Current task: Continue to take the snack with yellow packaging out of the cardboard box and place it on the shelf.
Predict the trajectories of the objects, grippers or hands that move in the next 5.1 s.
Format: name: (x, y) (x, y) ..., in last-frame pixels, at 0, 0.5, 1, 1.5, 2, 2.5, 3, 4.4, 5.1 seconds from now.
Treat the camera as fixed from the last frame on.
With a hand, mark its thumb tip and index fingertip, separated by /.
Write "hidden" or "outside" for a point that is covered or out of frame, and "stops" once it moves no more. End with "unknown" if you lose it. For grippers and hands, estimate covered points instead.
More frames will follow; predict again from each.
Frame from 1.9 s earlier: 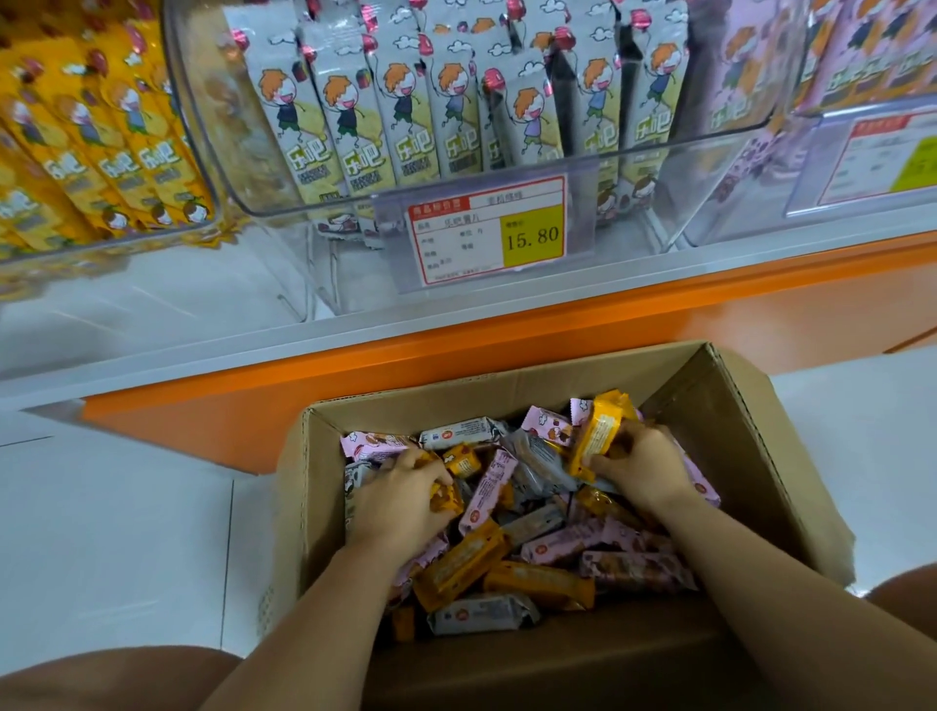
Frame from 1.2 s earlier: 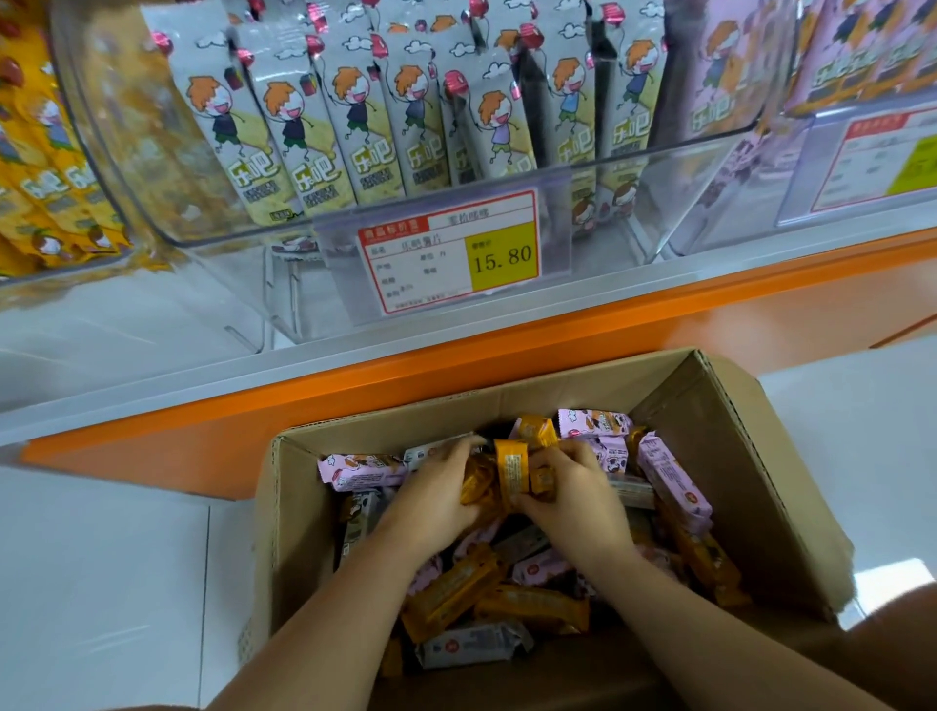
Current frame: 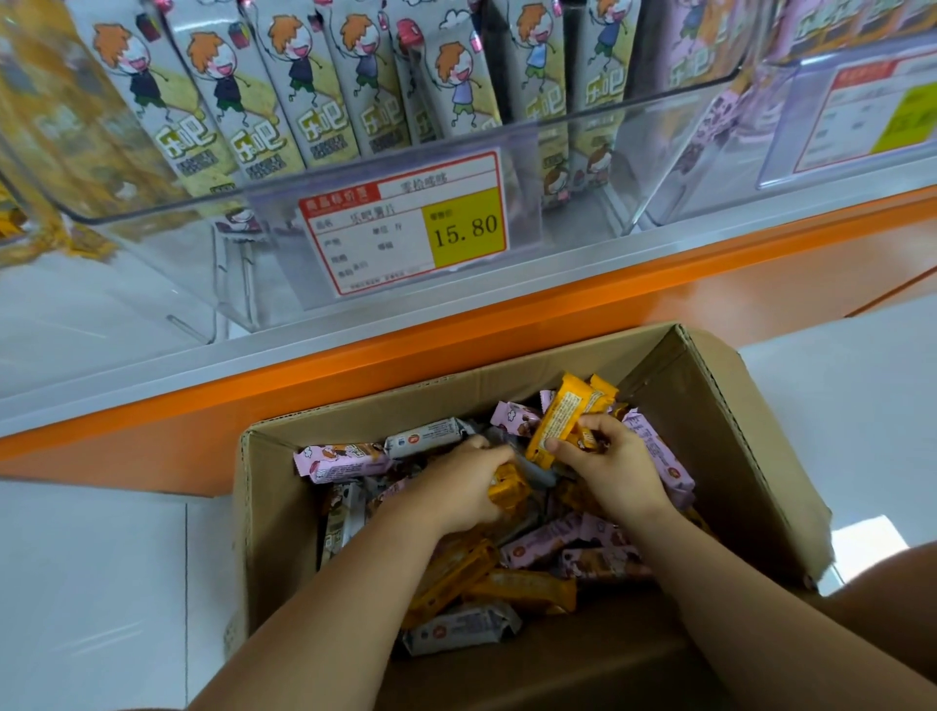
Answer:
bunch of yellow snack packs: (507, 487) (501, 480) (433, 451) hidden outside outside outside outside outside
bunch of yellow snack packs: (571, 418) (565, 419) (579, 378) hidden outside outside stops
left hand: (504, 505)/(521, 451) (506, 503)/(514, 447) (464, 496)/(462, 384) unknown

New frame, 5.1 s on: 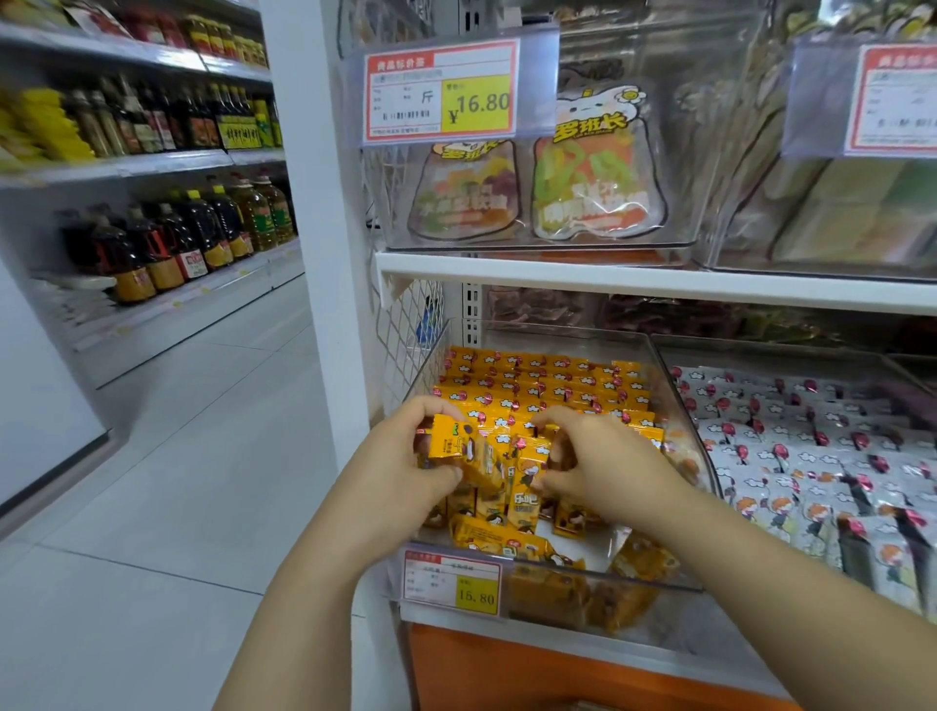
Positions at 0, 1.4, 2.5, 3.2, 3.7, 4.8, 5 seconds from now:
left hand: (459, 464)/(468, 421) (508, 527)/(488, 530) (596, 464)/(599, 409) (484, 499)/(497, 485) (497, 539)/(491, 518) (533, 477)/(536, 453) (548, 465)/(562, 439)
right hand: (524, 474)/(522, 415) (619, 561)/(639, 525) (614, 451)/(590, 403) (542, 540)/(553, 542) (541, 548)/(558, 575) (672, 458)/(665, 419) (652, 422)/(630, 391)

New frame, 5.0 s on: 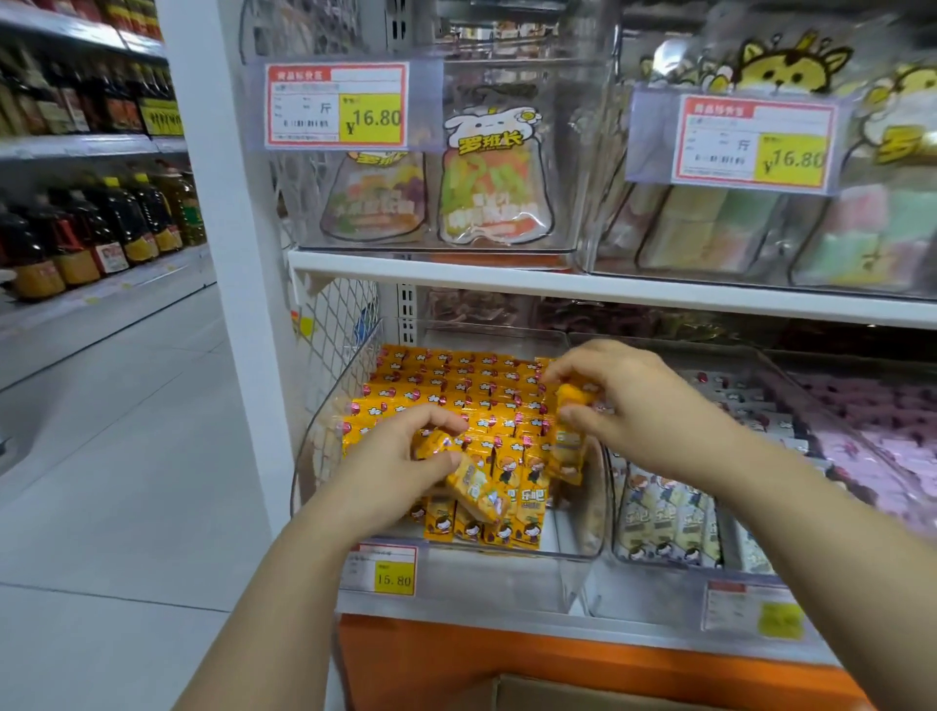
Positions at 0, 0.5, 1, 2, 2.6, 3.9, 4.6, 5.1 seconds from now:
yellow snack pack: (570, 432) (555, 445) (561, 456) (668, 482) (640, 456) (585, 436) (573, 439) (562, 471)
yellow snack pack: (466, 479) (493, 506) (442, 526) hidden hidden hidden hidden hidden
left hand: (463, 453)/(475, 428) (506, 487)/(519, 458) (436, 501)/(454, 483) (520, 524)/(550, 506) (549, 523)/(557, 491) (550, 474)/(551, 429) (529, 471)/(543, 428) (518, 467)/(545, 417)
right hand: (553, 410)/(534, 382) (545, 438)/(542, 404) (550, 437)/(545, 399) (656, 452)/(672, 396) (636, 434)/(648, 377) (575, 423)/(560, 373) (561, 424)/(551, 375) (551, 417)/(563, 451)

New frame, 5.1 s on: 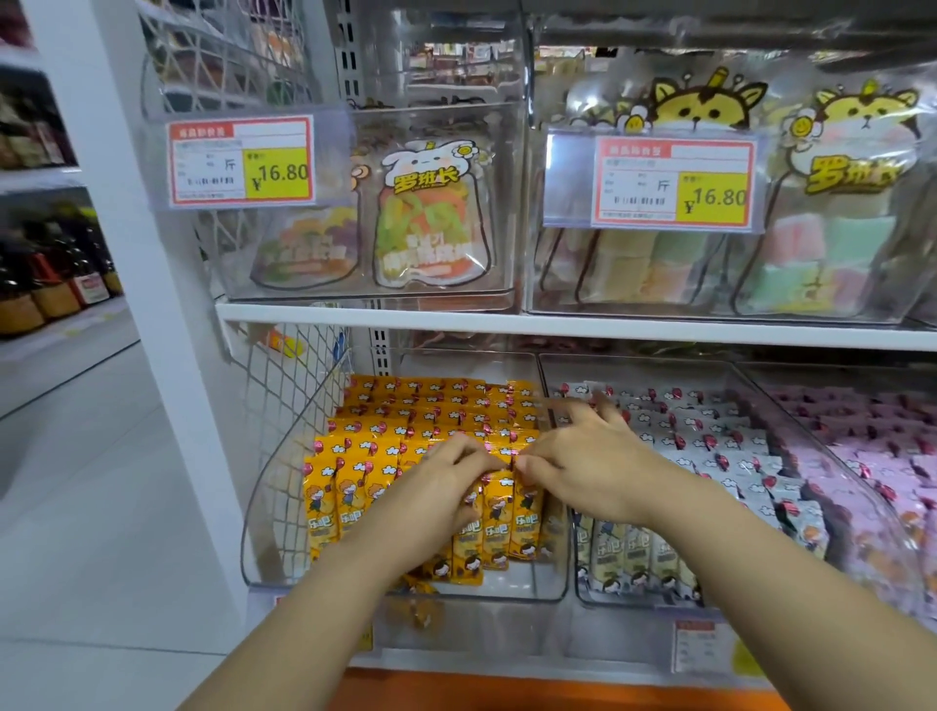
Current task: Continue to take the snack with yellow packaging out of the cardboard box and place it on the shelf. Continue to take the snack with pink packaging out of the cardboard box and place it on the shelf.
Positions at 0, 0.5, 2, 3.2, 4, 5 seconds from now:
left hand: (485, 502)/(511, 448) (351, 523)/(361, 493) (539, 529)/(543, 443) outside outside outside
right hand: (513, 451)/(529, 483) (387, 542)/(406, 568) (555, 484)/(530, 455) outside outside outside

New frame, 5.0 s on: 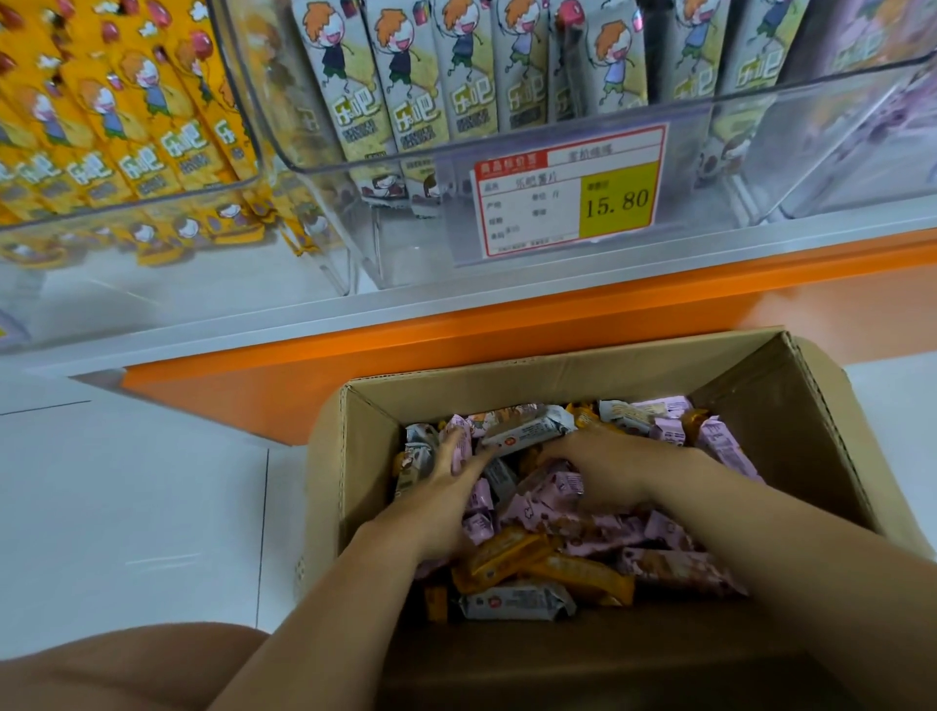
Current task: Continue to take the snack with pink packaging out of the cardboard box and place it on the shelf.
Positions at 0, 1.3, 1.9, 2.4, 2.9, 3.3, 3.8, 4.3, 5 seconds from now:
bunch of pink snack packs: (471, 491) (487, 490) (534, 527) hidden hidden outside outside outside outside
bunch of pink snack packs: (553, 491) (567, 477) (759, 442) hidden hidden outside outside outside outside
left hand: (468, 540)/(495, 435) (511, 502)/(513, 427) (585, 533)/(629, 413) unknown
right hand: (554, 503)/(524, 459) (569, 517)/(554, 441) (714, 492)/(655, 288) unknown

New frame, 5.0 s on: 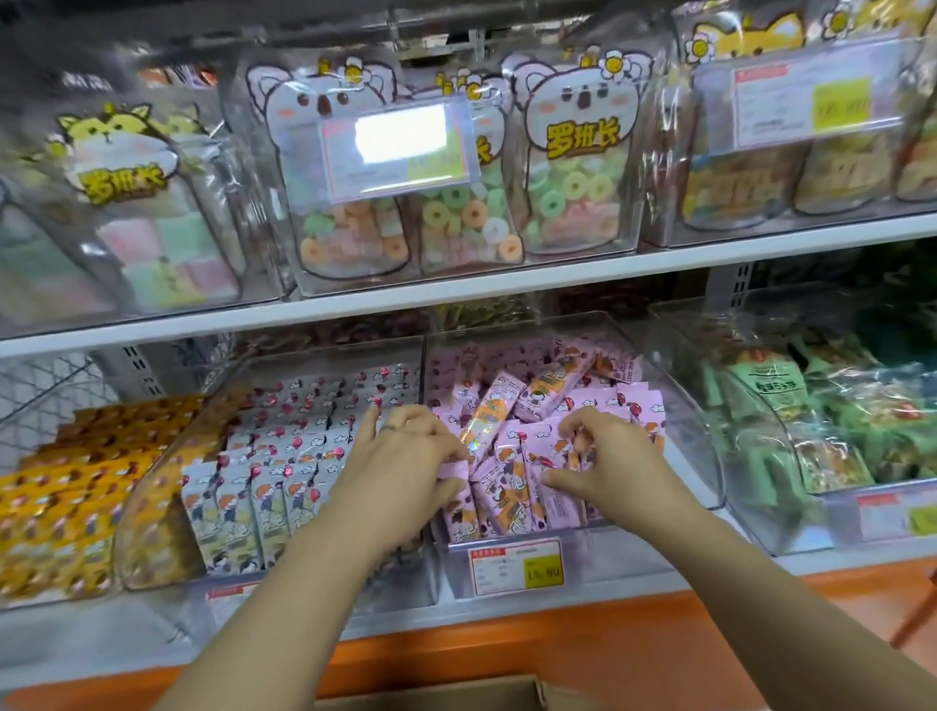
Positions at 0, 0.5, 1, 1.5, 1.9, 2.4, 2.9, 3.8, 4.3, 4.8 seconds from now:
pink snack pack: (490, 416) (485, 421) (532, 405) (594, 475) hidden hidden hidden hidden hidden hidden
pink snack pack: (505, 495) (505, 495) (505, 495) (505, 495) (511, 505) (502, 427) (549, 460) (516, 487) (522, 493) (522, 493)
left hand: (470, 470)/(475, 443) (467, 457)/(469, 441) (468, 455)/(472, 435) (455, 450)/(476, 447) (516, 485)/(480, 465) (496, 419)/(498, 402) (542, 467)/(528, 454) (495, 475)/(486, 424) (509, 445)/(495, 414) (480, 389)/(457, 383)
right hand: (535, 470)/(556, 429) (497, 423)/(500, 378) (552, 418)/(552, 387) (561, 482)/(586, 443) (513, 491)/(512, 435) (563, 485)/(576, 449) (565, 476)/(601, 451) (517, 491)/(516, 430) (527, 471)/(535, 423) (576, 386)/(544, 355)

